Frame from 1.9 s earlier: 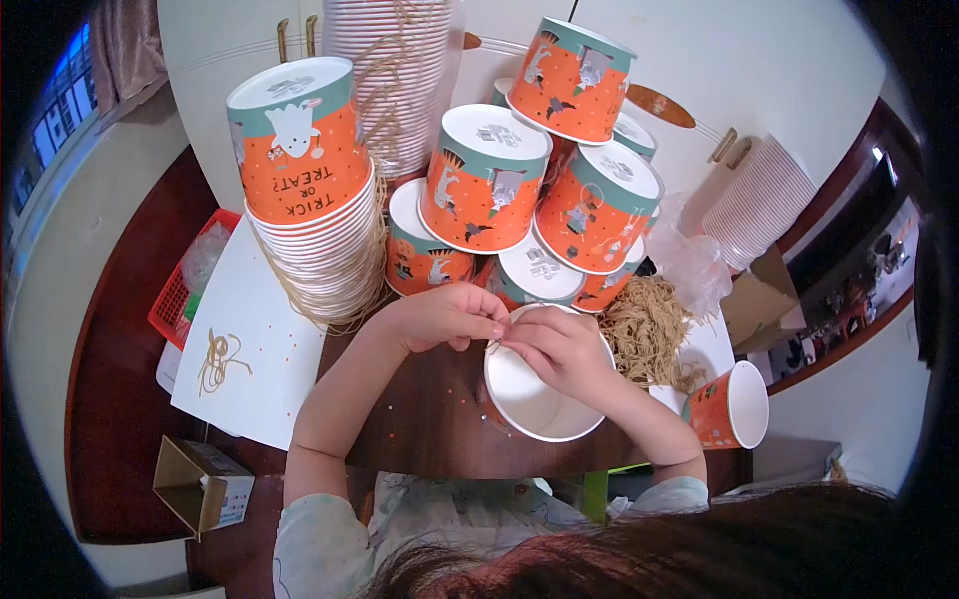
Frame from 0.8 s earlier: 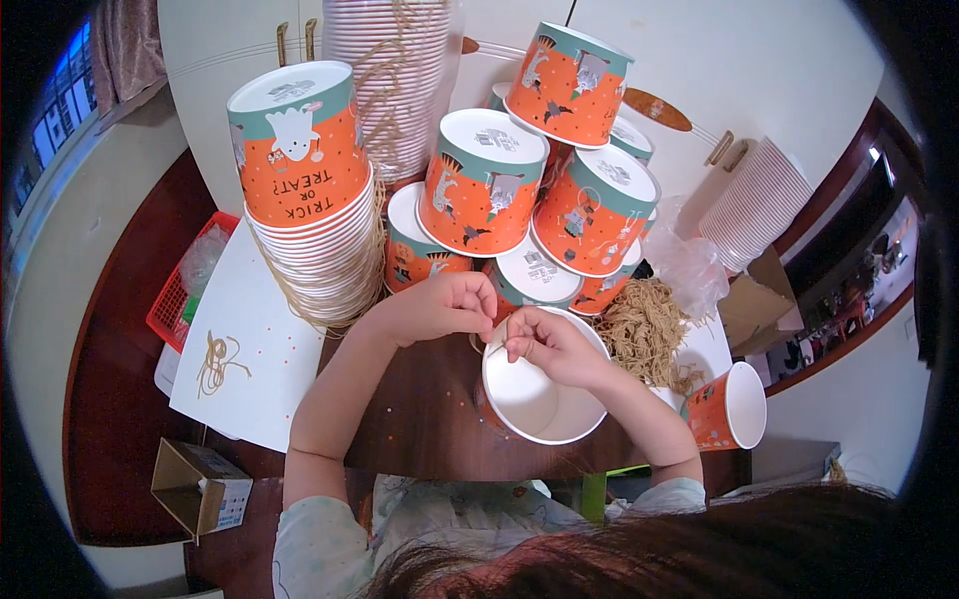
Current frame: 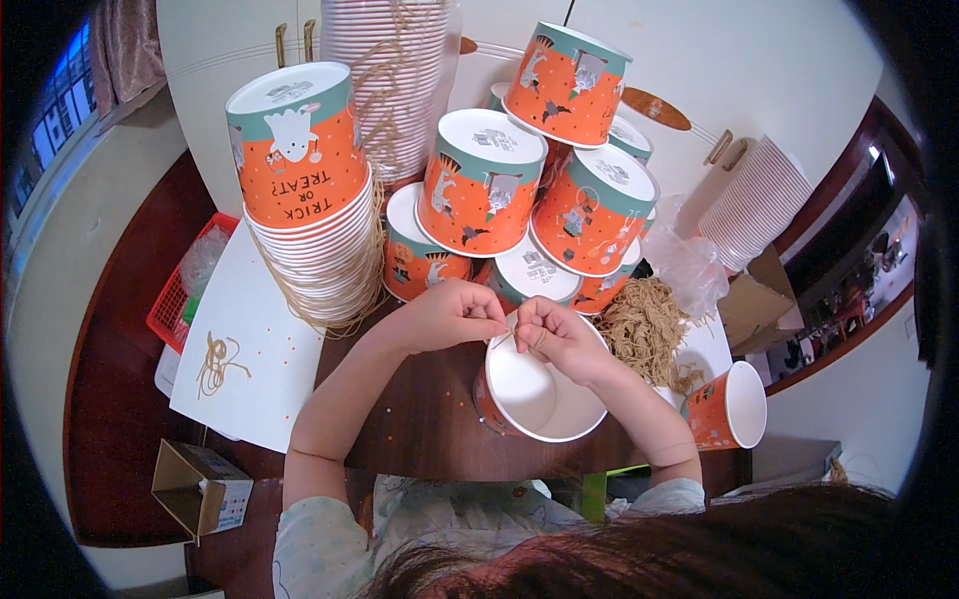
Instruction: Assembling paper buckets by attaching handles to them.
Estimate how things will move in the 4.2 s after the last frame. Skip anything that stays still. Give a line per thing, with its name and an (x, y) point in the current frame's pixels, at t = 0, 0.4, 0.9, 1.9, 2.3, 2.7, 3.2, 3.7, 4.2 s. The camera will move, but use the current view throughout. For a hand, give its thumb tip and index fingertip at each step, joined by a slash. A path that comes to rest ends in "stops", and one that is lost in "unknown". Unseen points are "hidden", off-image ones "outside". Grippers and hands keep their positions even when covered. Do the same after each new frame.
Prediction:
orange Halloween paper bucket: (542, 377) (542, 377) (538, 368) (525, 376) (520, 376) (514, 376) (527, 444) (534, 398) (544, 396)
piece of tan twine: (505, 334) (503, 335) (531, 382) (439, 433) (431, 439) (427, 457) (577, 485) (570, 468) (625, 489)
left hand: (500, 332)/(498, 332) (499, 324)/(496, 325) (463, 344)/(468, 339) (443, 436)/(448, 434) (439, 427)/(443, 424) (442, 406)/(445, 403) (435, 408)/(434, 404) (455, 410)/(447, 400) (493, 356)/(510, 321)
right hand: (520, 328)/(521, 330) (515, 342)/(519, 344) (510, 460)/(487, 439) (425, 491)/(419, 483) (423, 511)/(417, 504) (421, 528)/(422, 525) (428, 528)/(423, 522) (497, 524)/(494, 523) (721, 469)/(710, 476)

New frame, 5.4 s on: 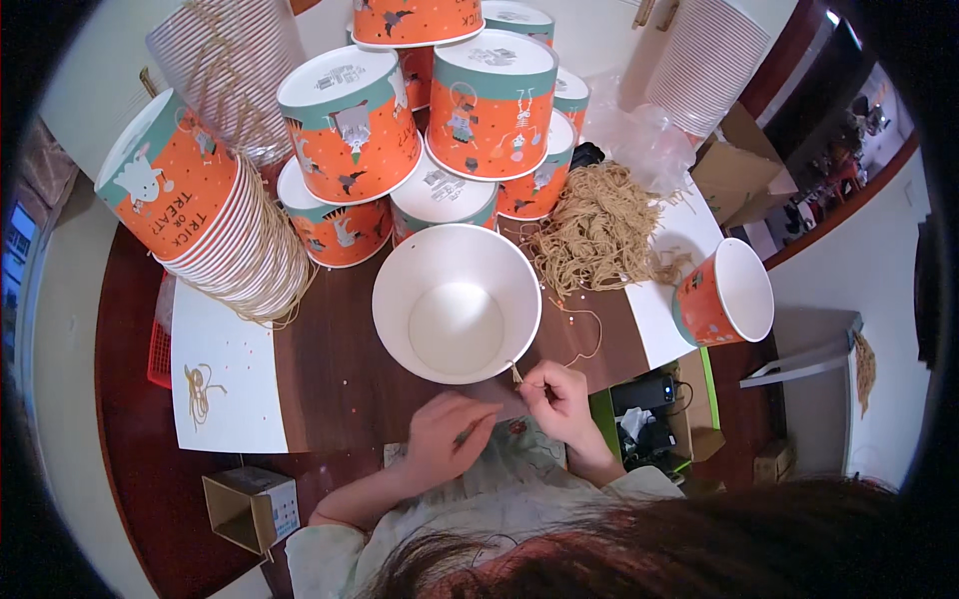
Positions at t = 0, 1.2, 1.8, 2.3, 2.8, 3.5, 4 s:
orange Halloween paper bucket: (457, 304) (468, 300) (484, 311) (556, 287) (536, 287) stops
piece of tan twine: (577, 356) (599, 428) (629, 360) (521, 363) (517, 339) stops
left hand: (485, 418)/(493, 400) (446, 427)/(461, 412) (433, 256)/(422, 252) (488, 324)/(473, 310) (485, 365)/(492, 342) (483, 356)/(482, 350) (467, 346)/(458, 341)
right hand: (523, 384)/(526, 389) (695, 489)/(677, 491) (712, 393)/(697, 340) (572, 300)/(563, 319) (581, 287)/(567, 286) (572, 285)/(564, 295) (477, 347)/(474, 336)

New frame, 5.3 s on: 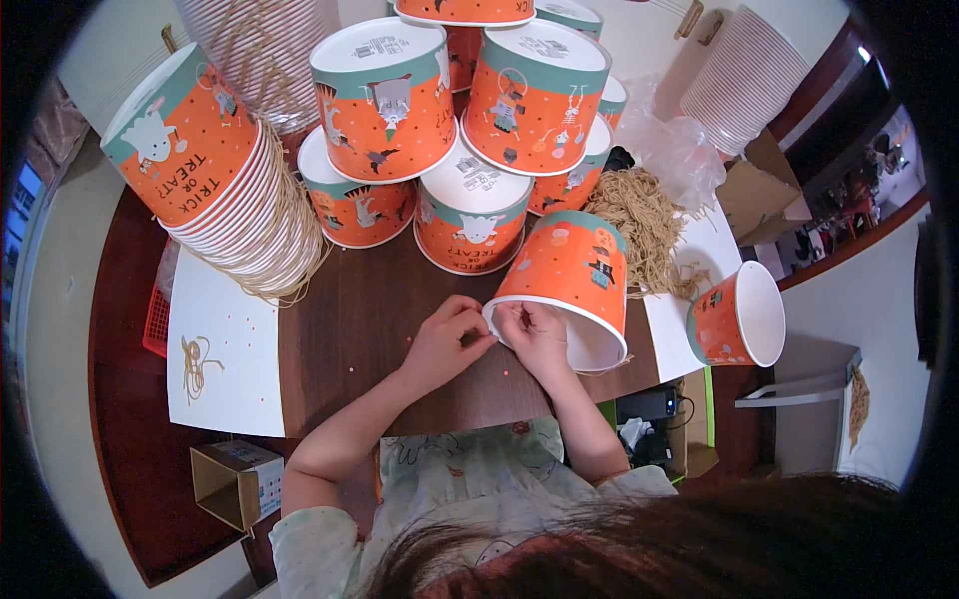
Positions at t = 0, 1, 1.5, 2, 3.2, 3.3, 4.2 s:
piece of tan twine: (524, 323) (519, 328) (555, 375) (572, 370) (574, 276) (575, 278) (574, 284)
left hand: (491, 340)/(481, 331) (476, 324)/(483, 309) (474, 322)/(478, 322) (479, 343)/(476, 344) (479, 326)/(475, 317) (481, 356)/(482, 346) (474, 331)/(475, 320)
right hand: (500, 309)/(506, 309) (495, 321)/(502, 317) (511, 343)/(521, 321) (531, 352)/(544, 329) (539, 320)/(521, 296) (541, 314)/(523, 299) (536, 326)/(521, 305)

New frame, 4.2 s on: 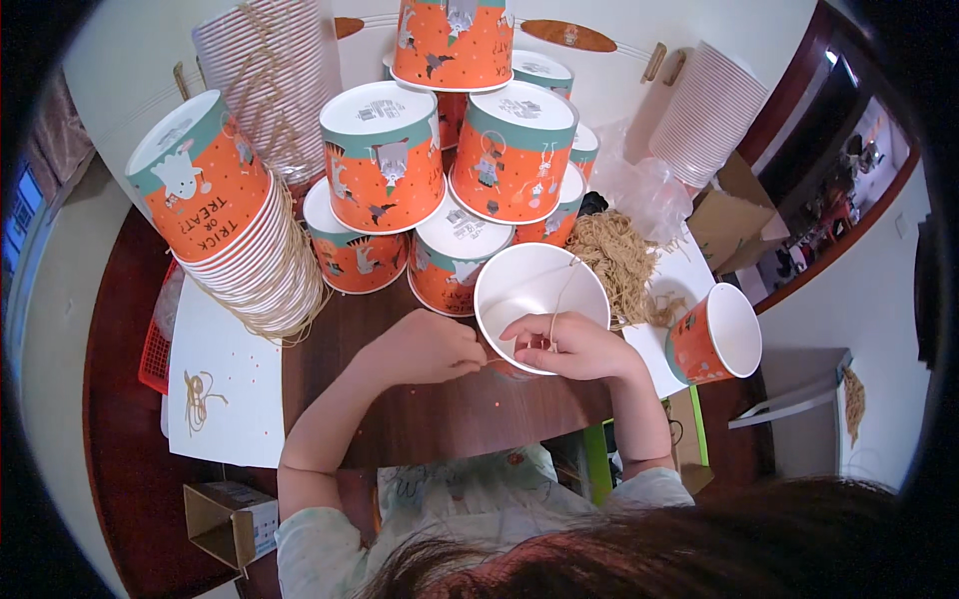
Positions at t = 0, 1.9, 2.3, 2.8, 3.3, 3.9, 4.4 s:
piece of tan twine: (554, 317) (538, 310) (516, 309) (521, 312) (502, 328) (495, 336) (496, 340)
left hand: (466, 365)/(467, 355) (510, 348)/(505, 343) (497, 335)/(491, 327) (493, 347)/(482, 339) (479, 339)/(469, 329) (471, 336)/(468, 332) (478, 351)/(487, 342)
right hand: (522, 355)/(507, 338) (521, 325)/(524, 321) (536, 368)/(537, 362) (500, 360)/(513, 347) (502, 344)/(510, 332) stops

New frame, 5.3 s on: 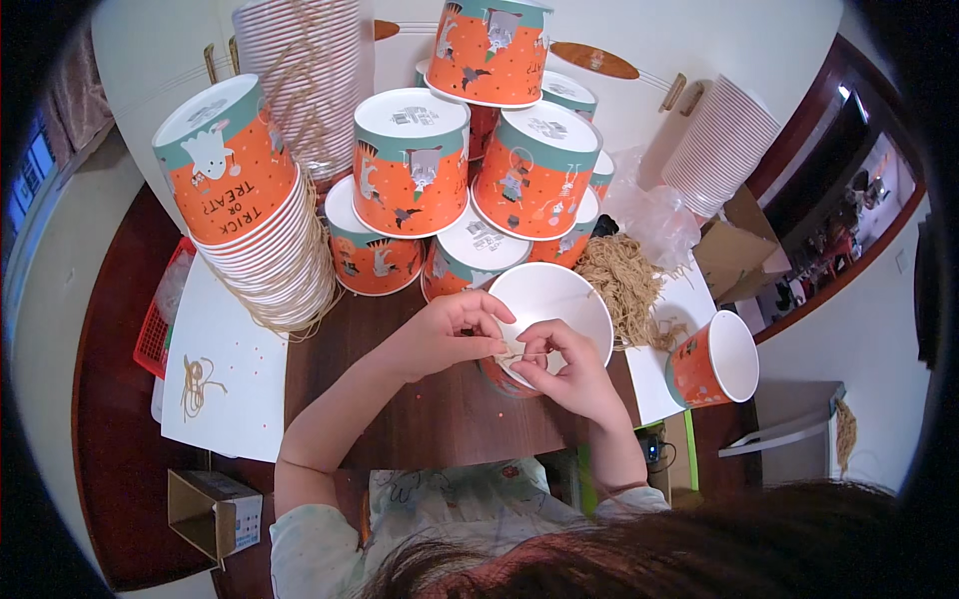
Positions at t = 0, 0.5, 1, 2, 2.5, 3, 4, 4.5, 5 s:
piece of tan twine: (509, 353) (509, 348) (512, 347) (507, 346) (509, 348) (508, 343) (513, 344) (514, 345) (536, 333)
left hand: (499, 347)/(508, 323) (502, 353)/(509, 327) (502, 352)/(508, 328) (481, 330)/(480, 321) (495, 353)/(492, 349) (491, 325)/(486, 325) (486, 341)/(483, 334) (502, 352)/(499, 344) (500, 353)/(493, 350)
right hand: (515, 368)/(520, 339) (515, 356)/(519, 339) (519, 351)/(521, 342) (513, 351)/(517, 346) (517, 350)/(521, 343) (518, 348)/(519, 344) (533, 351)/(533, 345) (521, 344)/(533, 321) (568, 316)/(594, 304)

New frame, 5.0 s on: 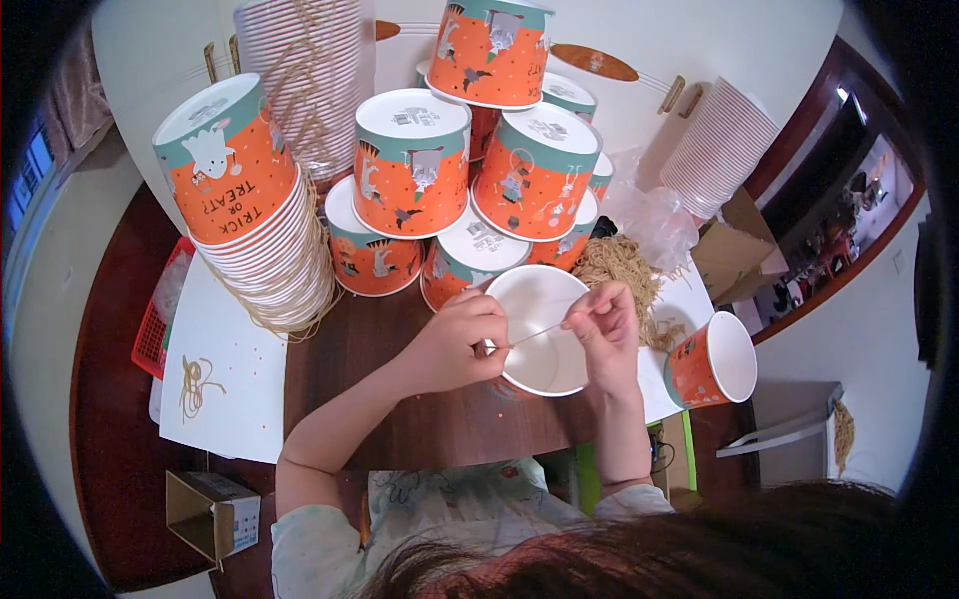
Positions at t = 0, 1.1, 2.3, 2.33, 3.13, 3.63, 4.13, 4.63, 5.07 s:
orange Halloween paper bucket: (542, 331) (541, 332) (544, 336) (545, 336) (555, 348) (560, 345) (546, 370) (192, 49) (224, 140)
piece of tan twine: (536, 334) (544, 399) (550, 404) (550, 404) (504, 433) (507, 422) (479, 462) (218, 231) (271, 276)
left hand: (501, 354)/(494, 350) (481, 425)/(485, 418) (491, 429)/(494, 427) (492, 428)/(494, 427) (484, 369)/(494, 366) (490, 353)/(496, 356) (477, 357)/(461, 363) (139, 146)/(128, 144) (178, 208)/(163, 182)
right hand: (569, 317)/(595, 305) (497, 449)/(493, 435) (508, 448)/(501, 434) (508, 449)/(501, 435) (517, 469)/(518, 465) (520, 467)/(525, 464) (511, 504)/(497, 497) (273, 281)/(255, 264) (292, 296)/(280, 289)

